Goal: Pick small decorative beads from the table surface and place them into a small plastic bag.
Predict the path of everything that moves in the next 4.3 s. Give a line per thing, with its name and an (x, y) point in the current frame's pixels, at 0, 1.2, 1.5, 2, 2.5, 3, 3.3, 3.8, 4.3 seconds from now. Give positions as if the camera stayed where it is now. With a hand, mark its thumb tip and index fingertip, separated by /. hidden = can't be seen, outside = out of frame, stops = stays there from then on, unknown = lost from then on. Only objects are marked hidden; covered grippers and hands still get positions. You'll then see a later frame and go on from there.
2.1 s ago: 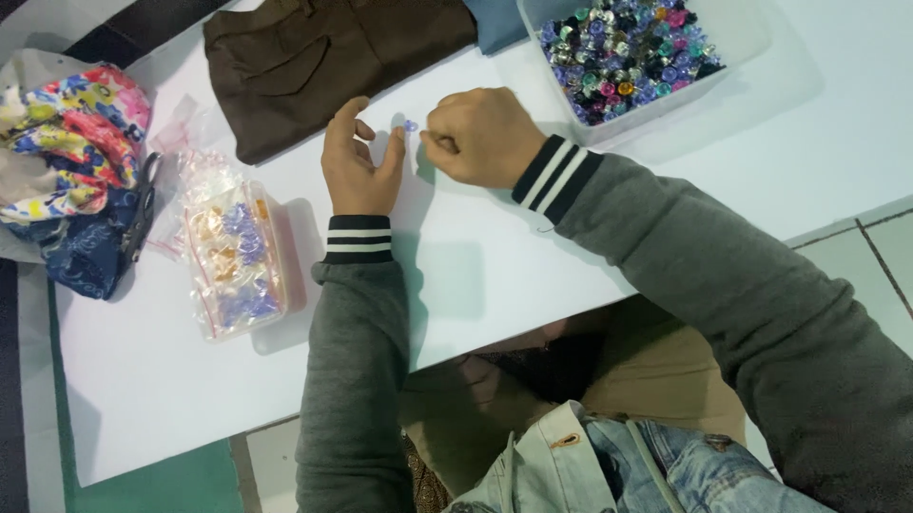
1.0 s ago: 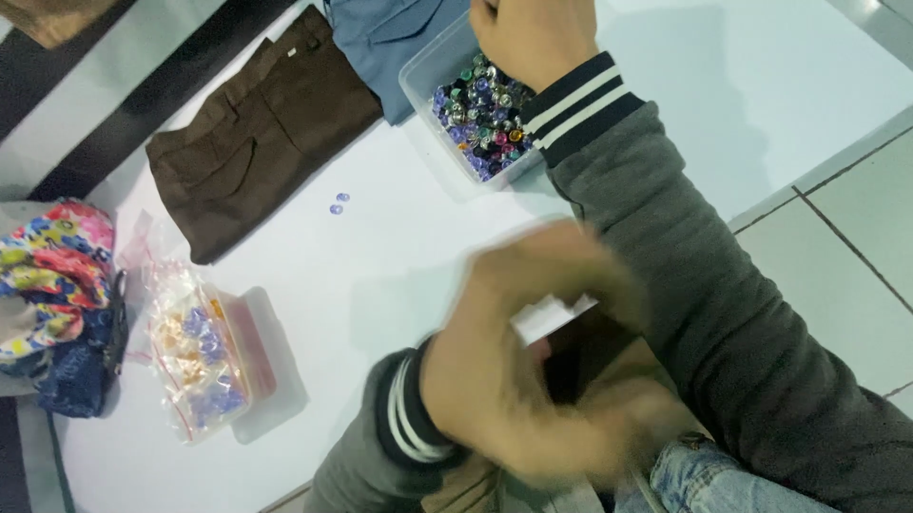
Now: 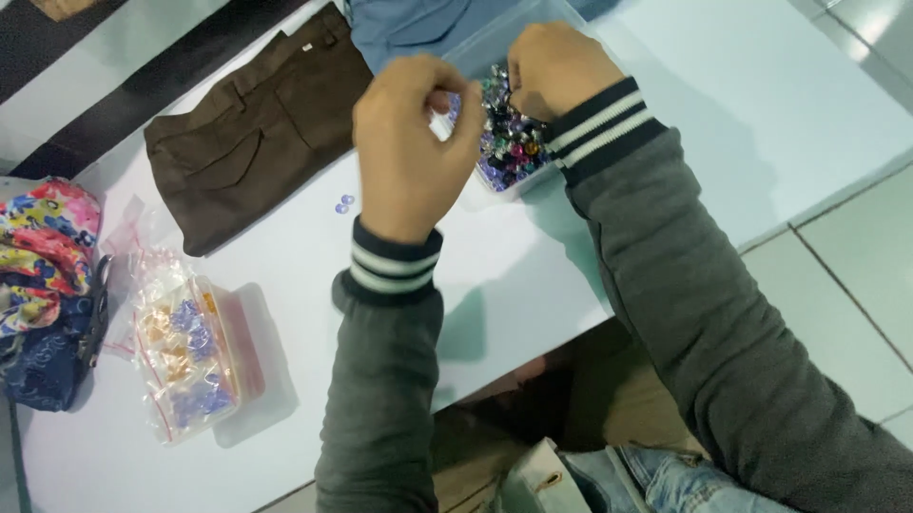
left hand: (468, 87)/(464, 103) (432, 90)/(435, 68) (435, 92)/(438, 71) (442, 77)/(444, 57) (458, 77)/(464, 73) (437, 81)/(456, 74) (442, 82)/(457, 69) (459, 75)/(458, 53) (458, 80)/(459, 69)
right hand: (515, 87)/(521, 88) (499, 29)/(528, 58) (517, 47)/(537, 76) (466, 56)/(470, 46) (488, 55)/(483, 40) (506, 71)/(506, 65) (479, 35)/(515, 57) (453, 54)/(468, 64) (488, 108)/(488, 96)

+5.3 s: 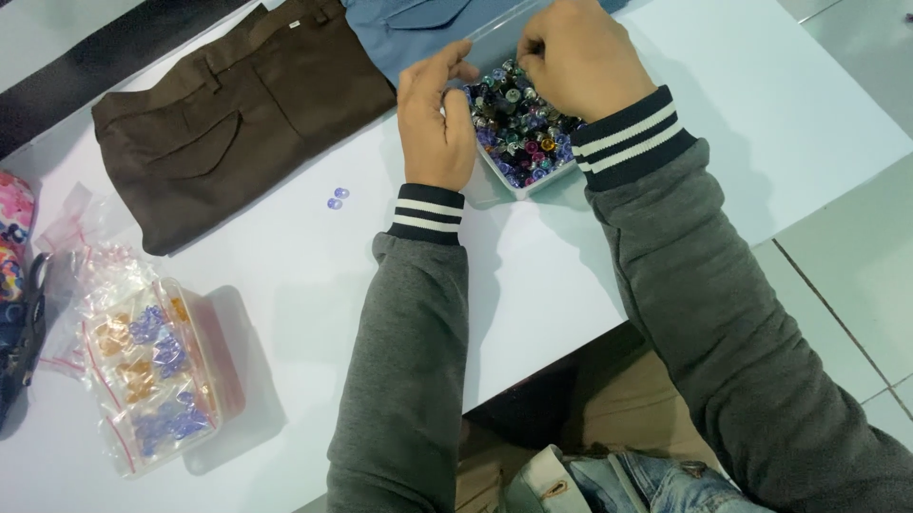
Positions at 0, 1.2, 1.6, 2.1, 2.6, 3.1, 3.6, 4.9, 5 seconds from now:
left hand: (450, 93)/(470, 45) (507, 62)/(501, 41) (499, 72)/(497, 63) (498, 75)/(501, 62) (493, 72)/(500, 60) (493, 75)/(501, 65) (493, 78)/(501, 41) (505, 65)/(512, 45) (506, 67)/(510, 53)
right hand: (526, 49)/(535, 72) (496, 39)/(557, 69) (530, 65)/(563, 80) (537, 33)/(534, 32) (544, 75)/(545, 83) (527, 54)/(532, 55) (515, 42)/(537, 68) (510, 40)/(499, 10) (511, 41)/(498, 13)

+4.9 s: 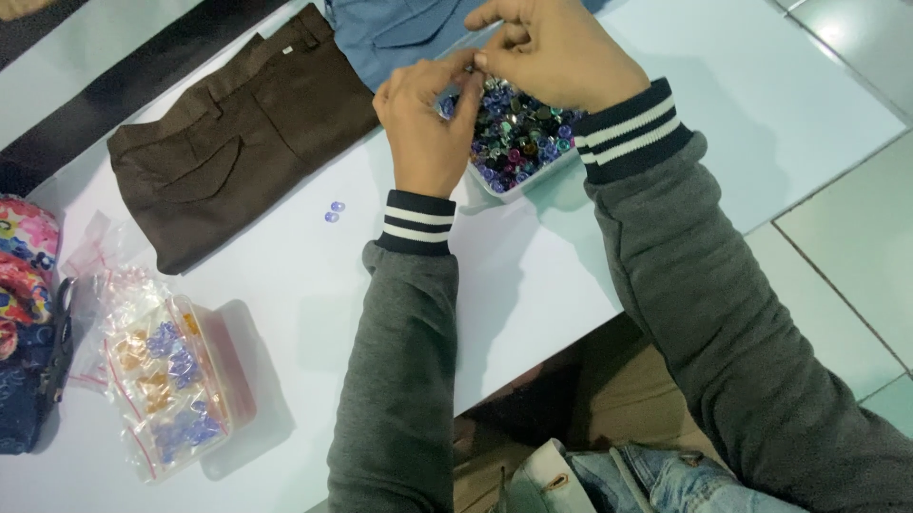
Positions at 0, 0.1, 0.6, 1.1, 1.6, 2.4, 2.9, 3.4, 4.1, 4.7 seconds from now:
translucent purple bead: (475, 67) (475, 69) (470, 78) (470, 80) (445, 79) (346, 238) (345, 227) stops
left hand: (477, 76)/(481, 57) (478, 78)/(481, 64) (473, 89)/(470, 75) (470, 89)/(467, 78) (432, 101)/(426, 90) (340, 253)/(330, 247) (323, 246)/(316, 234) (321, 251)/(316, 240) (316, 236)/(313, 249) (367, 218)/(368, 232)
right hand: (479, 53)/(468, 25) (481, 54)/(468, 28) (509, 70)/(506, 74) (483, 53)/(477, 50) (462, 9)/(489, 33) (344, 229)/(336, 229) (344, 218)/(334, 217) (332, 222)/(328, 213) (351, 225)/(371, 226) (406, 36)/(443, 81)

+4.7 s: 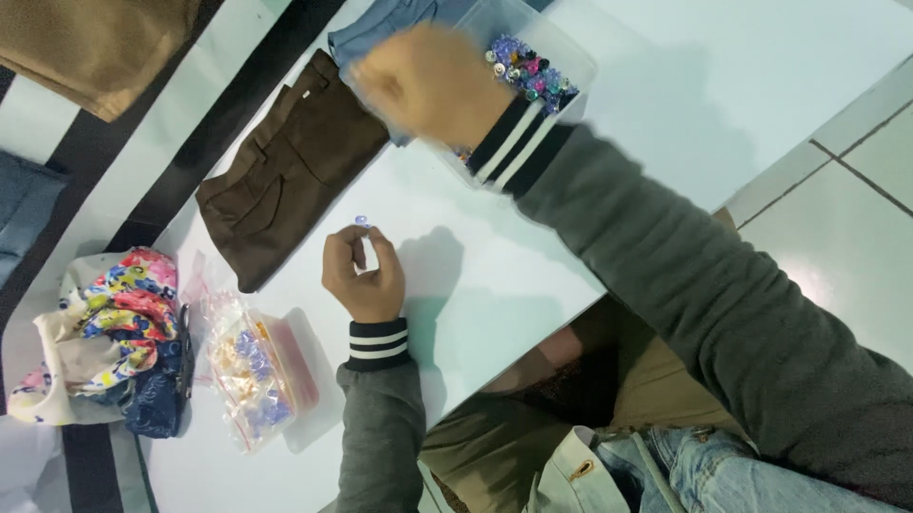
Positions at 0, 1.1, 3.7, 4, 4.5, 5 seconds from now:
translucent purple bead: hidden hidden (368, 183) (350, 253) (360, 251) (359, 252)
left hand: (366, 229)/(368, 242) (443, 93)/(461, 87) (359, 193)/(358, 186) (349, 265)/(343, 259) (361, 261)/(352, 252) (343, 250)/(343, 249)
right hand: (362, 75)/(402, 104) (465, 59)/(472, 65) (341, 129)/(386, 140) (353, 246)/(349, 242) (367, 253)/(360, 248) (353, 237)/(342, 235)

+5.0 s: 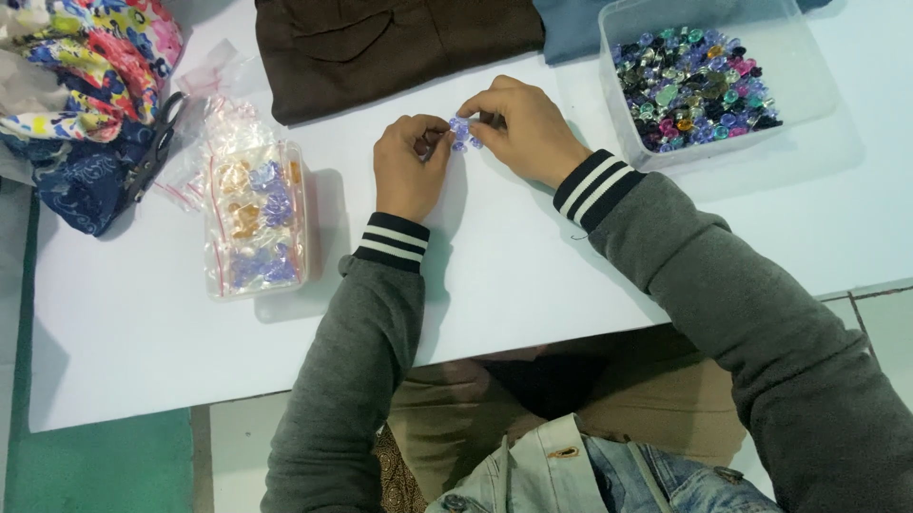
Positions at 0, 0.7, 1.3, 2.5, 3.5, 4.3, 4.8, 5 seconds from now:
translucent purple bead: (459, 145) (474, 138) hidden (477, 127) stops
left hand: (450, 134)/(451, 133) (464, 133)/(462, 141) (474, 136)/(472, 170) (644, 33)/(690, 11) (674, 19)/(706, 9) outside (658, 24)/(679, 20) (664, 19)/(682, 16)
right hand: (471, 126)/(460, 116) (485, 140)/(494, 138) (527, 99)/(568, 132) (728, 5)/(710, 17) outside/(729, 2) outside/(758, 16) (740, 23)/(714, 38) outside/(723, 24)

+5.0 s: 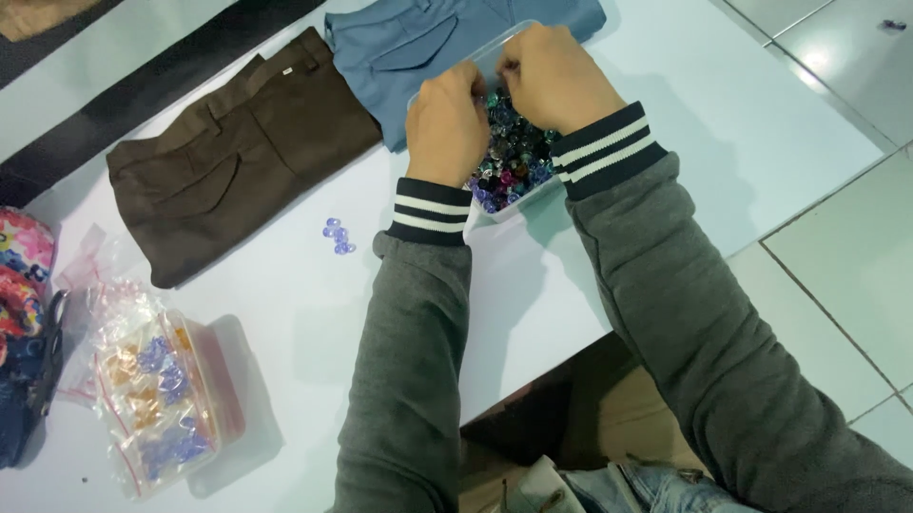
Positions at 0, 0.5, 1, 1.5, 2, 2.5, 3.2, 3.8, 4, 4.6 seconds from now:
translucent purple bead: hidden hidden hidden hidden hidden hidden (490, 63) (468, 67) stops
left hand: (464, 106)/(477, 100) (461, 99)/(478, 94) (459, 96)/(478, 94) (459, 99)/(479, 97) (456, 99)/(473, 98) (473, 92)/(484, 82) (485, 79)/(489, 59) (463, 75)/(468, 66) (464, 77)/(473, 57) (465, 78)/(474, 58)
right hand: (512, 69)/(514, 94) (511, 68)/(506, 76) (490, 63)/(534, 95) (504, 92)/(512, 103) (495, 120)/(518, 129) (506, 39)/(489, 29) (489, 45)/(485, 23) (486, 125)/(470, 102) (526, 84)/(516, 85) (508, 78)/(505, 66)

